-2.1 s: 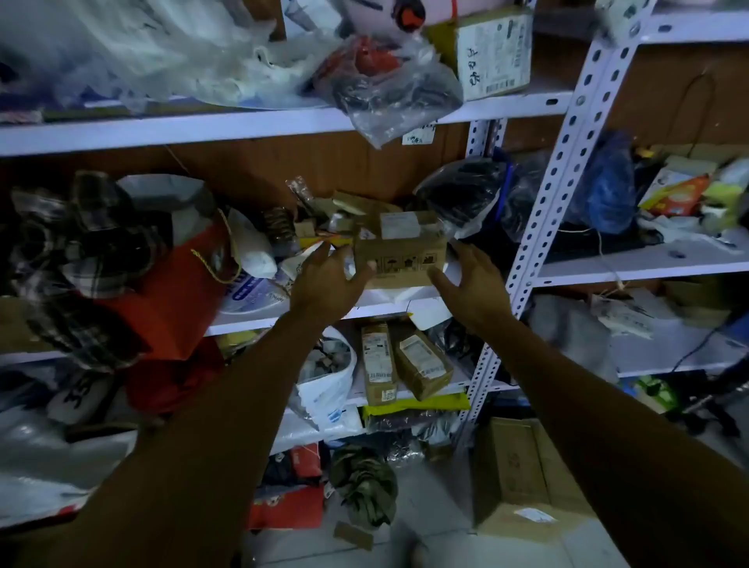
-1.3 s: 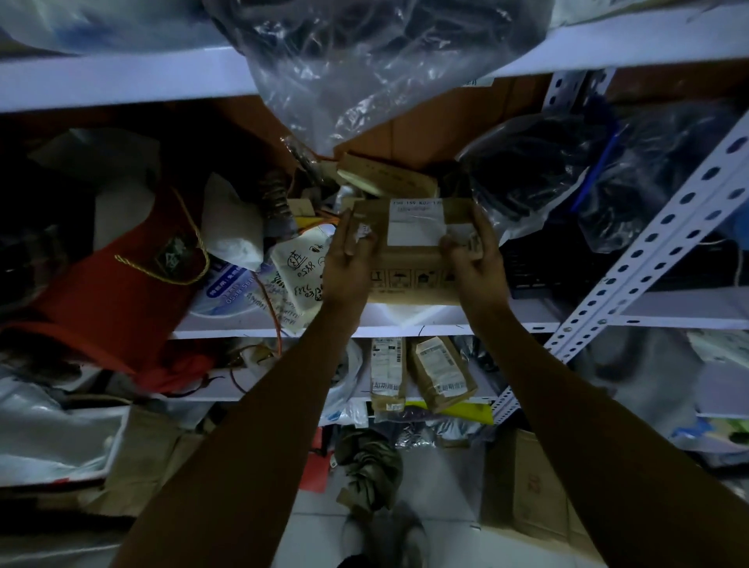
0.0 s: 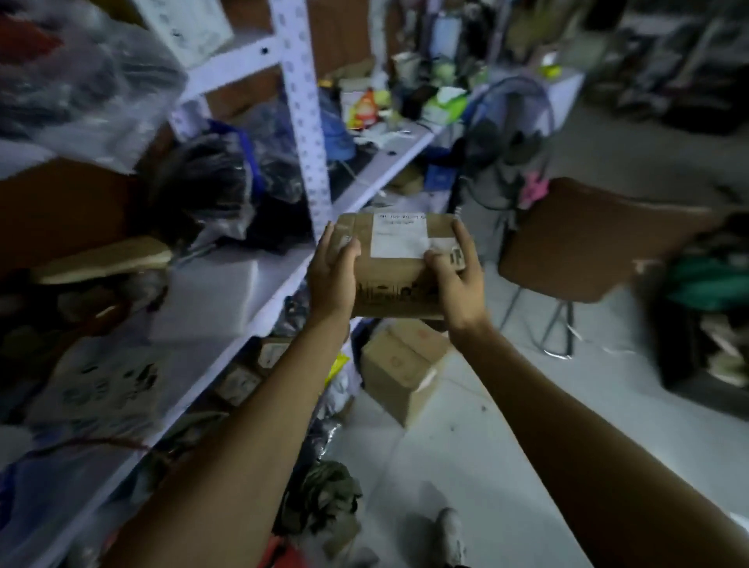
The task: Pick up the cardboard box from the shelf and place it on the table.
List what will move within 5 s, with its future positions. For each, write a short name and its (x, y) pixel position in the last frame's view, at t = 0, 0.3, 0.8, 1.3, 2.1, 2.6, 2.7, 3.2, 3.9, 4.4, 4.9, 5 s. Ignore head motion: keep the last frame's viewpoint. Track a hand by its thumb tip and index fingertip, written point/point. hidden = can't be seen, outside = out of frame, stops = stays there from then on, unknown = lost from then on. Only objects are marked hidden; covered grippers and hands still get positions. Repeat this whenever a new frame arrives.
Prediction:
wide taped cardboard box with white label: (396, 263) (569, 297) outside outside outside outside outside outside outside outside outside outside
left hand: (357, 242)/(335, 224) (537, 262)/(514, 235) outside outside outside outside outside outside outside outside outside outside
right hand: (427, 249)/(451, 218) (616, 296)/(659, 265) outside outside outside outside outside outside outside outside outside outside

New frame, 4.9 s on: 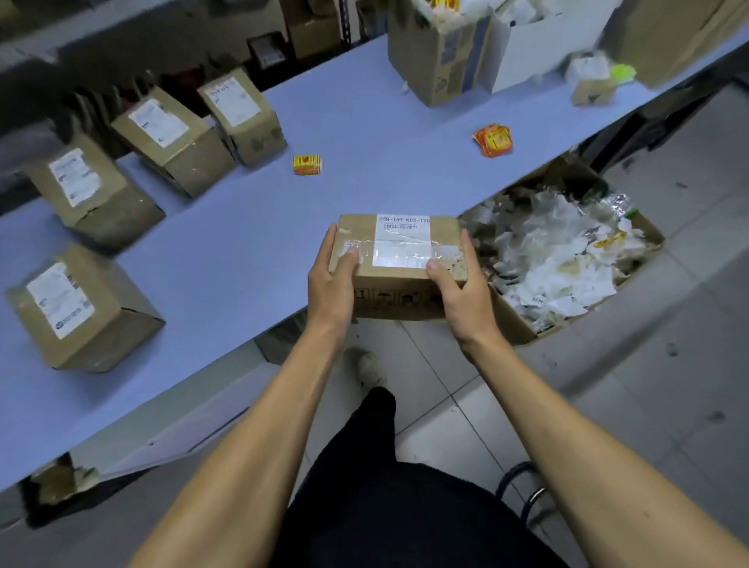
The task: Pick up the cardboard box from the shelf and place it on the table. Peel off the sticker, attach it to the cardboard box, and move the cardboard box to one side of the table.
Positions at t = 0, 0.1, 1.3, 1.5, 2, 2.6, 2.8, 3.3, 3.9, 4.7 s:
wide taped cardboard box with white label: (398, 263) (389, 250) (278, 209) (275, 222) (280, 223) (270, 216) (276, 219) stops
left hand: (351, 251)/(335, 226) (340, 229)/(324, 208) (245, 187)/(213, 189) (243, 207)/(210, 209) (278, 222)/(220, 184) (264, 214)/(215, 182) (261, 179)/(221, 164) (261, 170)/(231, 160) (259, 165)/(231, 160) (264, 165)/(236, 159)
right hand: (429, 264)/(459, 230) (415, 240)/(441, 209) (291, 161)/(290, 133) (283, 179)/(281, 152) (301, 199)/(260, 156) (288, 195)/(250, 152) (277, 162)/(263, 140) (308, 155)/(307, 149) (304, 158)/(308, 158) (315, 165)/(314, 164)

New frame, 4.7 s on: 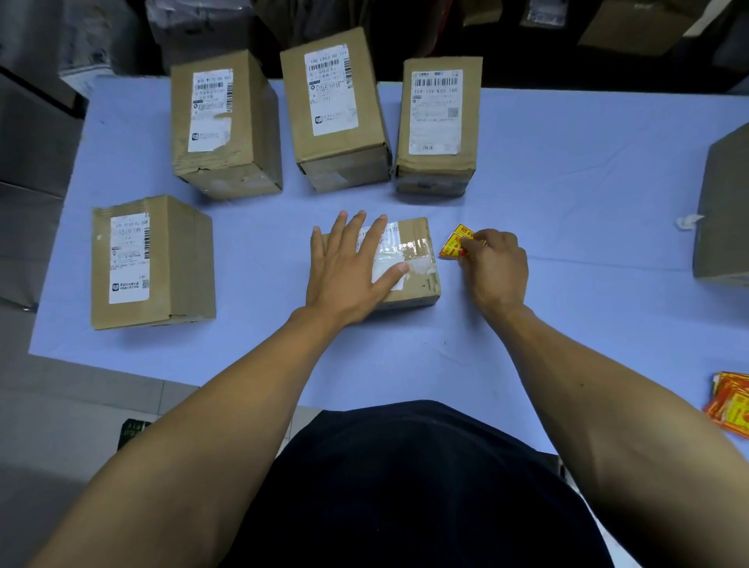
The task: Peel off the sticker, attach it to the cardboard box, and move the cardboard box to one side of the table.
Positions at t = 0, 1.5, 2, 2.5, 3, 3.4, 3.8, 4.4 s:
yellow and red fragile sticker: (456, 242) (386, 257) (376, 256) (370, 257) (370, 259) (389, 238) (412, 235) (401, 253)
left hand: (400, 262)/(378, 217) (398, 248)/(397, 249) (387, 253)/(386, 251) (380, 254)/(379, 254) (384, 257)/(379, 255) (394, 239)/(370, 211) (400, 251)/(403, 250) (376, 250)/(381, 256)
right hand: (469, 261)/(472, 252) (413, 251)/(408, 261) (400, 250)/(390, 260) (393, 256)/(384, 262) (395, 256)/(386, 264) (408, 240)/(402, 252) (413, 245)/(405, 254) (511, 297)/(501, 310)

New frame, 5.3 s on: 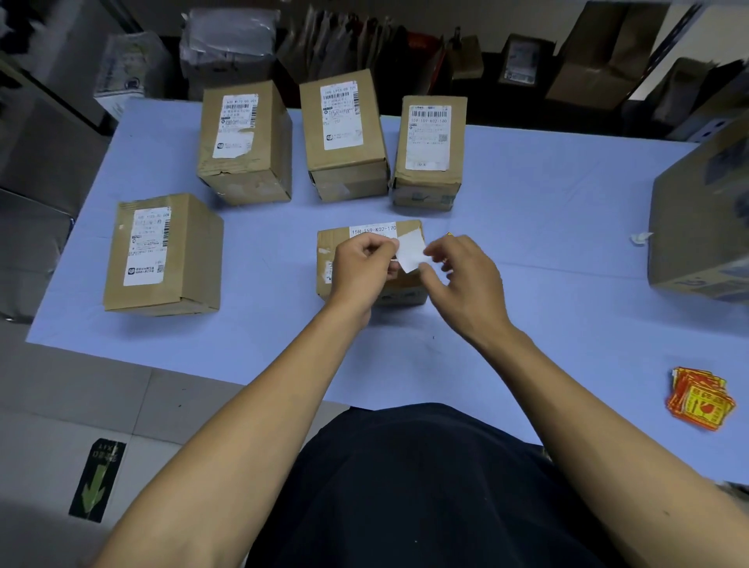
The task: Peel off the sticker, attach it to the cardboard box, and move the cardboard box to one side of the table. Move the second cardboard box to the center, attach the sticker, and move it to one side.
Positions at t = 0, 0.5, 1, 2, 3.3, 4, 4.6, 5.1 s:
wide taped cardboard box with white label: (372, 262) (372, 262) (372, 262) (372, 262) (416, 231) (567, 184) (574, 157) (566, 165)
yellow and red fragile sticker: (411, 249) (416, 244) (412, 262) (414, 266) (466, 251) (611, 202) (619, 169) (618, 170)
left hand: (392, 244)/(397, 249) (398, 238)/(403, 241) (396, 259)/(395, 267) (394, 259)/(380, 257) (395, 232)/(387, 217) (544, 177)/(528, 171) (555, 148)/(536, 145) (497, 147)/(490, 109)
right hand: (423, 263)/(425, 254) (424, 246)/(430, 248) (424, 261)/(431, 265) (425, 260)/(437, 263) (452, 225)/(450, 227) (601, 177)/(588, 189) (608, 150)/(598, 170) (575, 142)/(604, 114)

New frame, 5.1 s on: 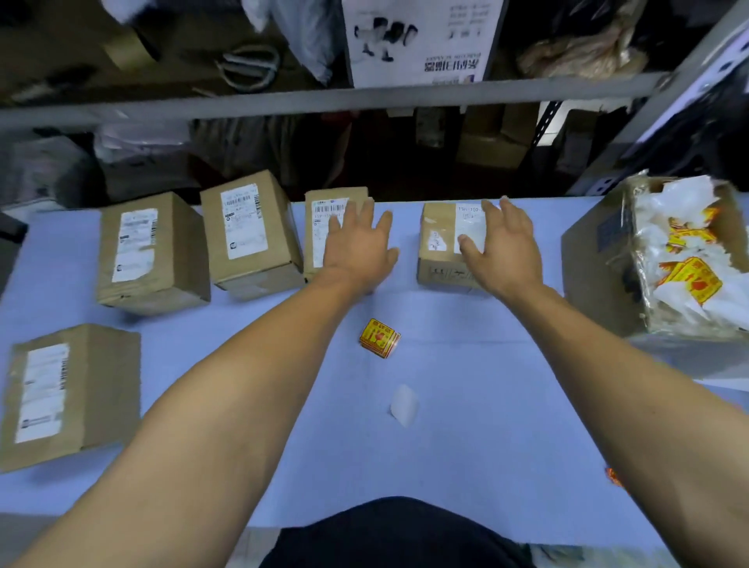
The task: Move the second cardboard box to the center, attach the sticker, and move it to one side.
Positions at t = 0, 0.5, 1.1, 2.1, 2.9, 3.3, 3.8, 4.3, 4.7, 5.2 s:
narrow cardboard box with barcode label: (334, 228) (334, 228) (340, 235) (313, 363) (304, 401) (306, 375) stops
yellow and red fragile sticker: (378, 337) (378, 337) (378, 337) (378, 337) (378, 337) (378, 337) (378, 337) (370, 336) (351, 355) (323, 377)
left hand: (394, 246)/(383, 207) (331, 260)/(324, 223) (333, 205)/(320, 206) (300, 334)/(297, 328) (303, 410)/(267, 368) (305, 384)/(276, 344) (322, 359)/(311, 320) (322, 359)/(311, 320) (327, 344)/(331, 349) (307, 377)/(310, 379)
right hand: (464, 236)/(489, 204) (359, 268)/(368, 232) (346, 210)/(370, 201) (317, 339)/(336, 314) (308, 426)/(337, 372) (330, 379)/(344, 351) (367, 345)/(382, 317) (370, 346)/(374, 333) (335, 363)/(336, 345) (315, 396)/(321, 359)

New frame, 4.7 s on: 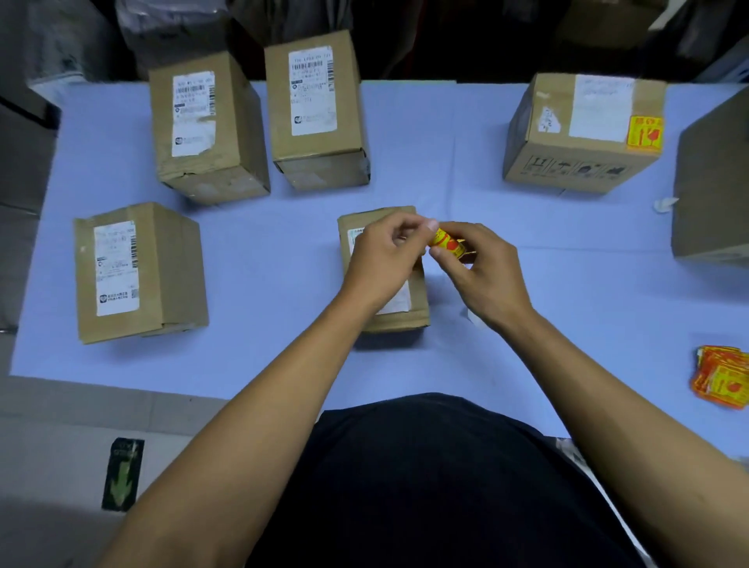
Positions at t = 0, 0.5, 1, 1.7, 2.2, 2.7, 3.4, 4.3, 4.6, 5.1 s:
yellow and red fragile sticker: (448, 242) (426, 259) (396, 271) (395, 270) (425, 260) (426, 273) (416, 286) (423, 301) (418, 309) (412, 314)
white sticker backing paper: hidden hidden hidden hidden (437, 242) (455, 274) (483, 300) hidden hidden hidden
left hand: (431, 224)/(434, 230) (411, 257)/(416, 258) (415, 266)/(416, 272) (413, 268)/(411, 267) (420, 268)/(427, 264) (400, 272)/(409, 283) (389, 284)/(398, 290) (407, 301)/(406, 306) (395, 304)/(402, 312) (390, 311)/(394, 321)
right hand: (434, 248)/(433, 230) (421, 276)/(429, 238) (422, 271)/(420, 270) (418, 263)/(414, 281) (427, 258)/(421, 273) (481, 278)/(470, 289) (480, 294)/(473, 287) (435, 292)/(441, 293) (431, 298)/(430, 303) (428, 304)/(428, 311)

